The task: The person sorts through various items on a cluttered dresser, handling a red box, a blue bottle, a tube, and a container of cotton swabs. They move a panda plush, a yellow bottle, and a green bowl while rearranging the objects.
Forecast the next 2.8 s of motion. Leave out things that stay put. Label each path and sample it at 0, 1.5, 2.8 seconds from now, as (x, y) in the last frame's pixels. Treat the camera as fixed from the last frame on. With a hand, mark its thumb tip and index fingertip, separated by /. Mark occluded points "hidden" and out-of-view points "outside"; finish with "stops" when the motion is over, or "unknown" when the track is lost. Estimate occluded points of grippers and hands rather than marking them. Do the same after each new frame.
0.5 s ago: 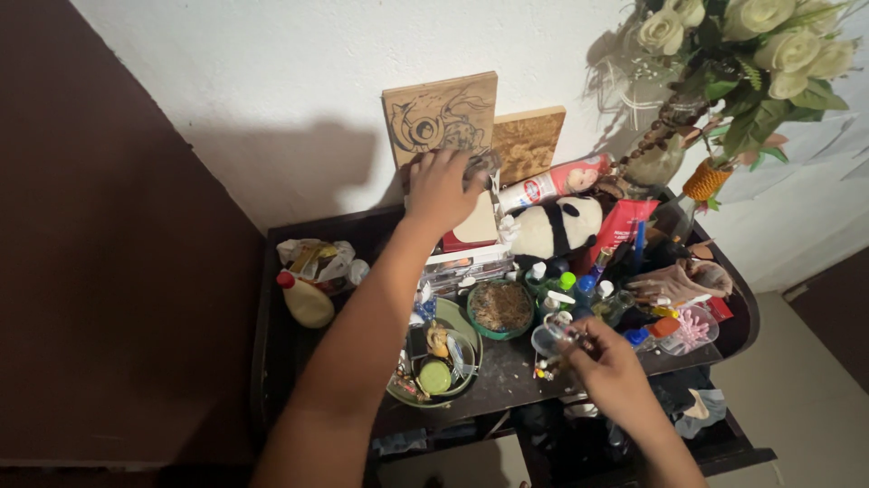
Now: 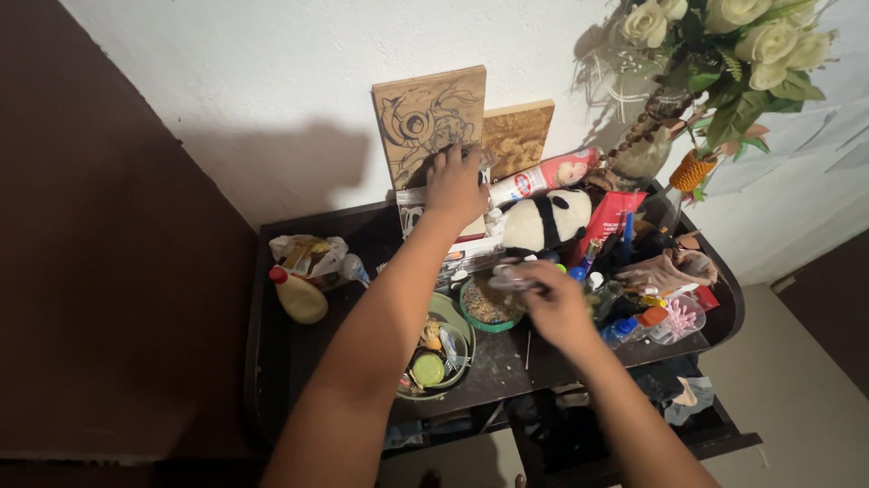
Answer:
small clear plastic container of trinkets: (513, 281) (495, 300) (495, 300)
left hand: (484, 189)/(475, 147) (384, 352)/(364, 333) (388, 278)/(404, 280)
right hand: (524, 294)/(514, 273) (474, 365)/(471, 365) (518, 338)/(502, 333)

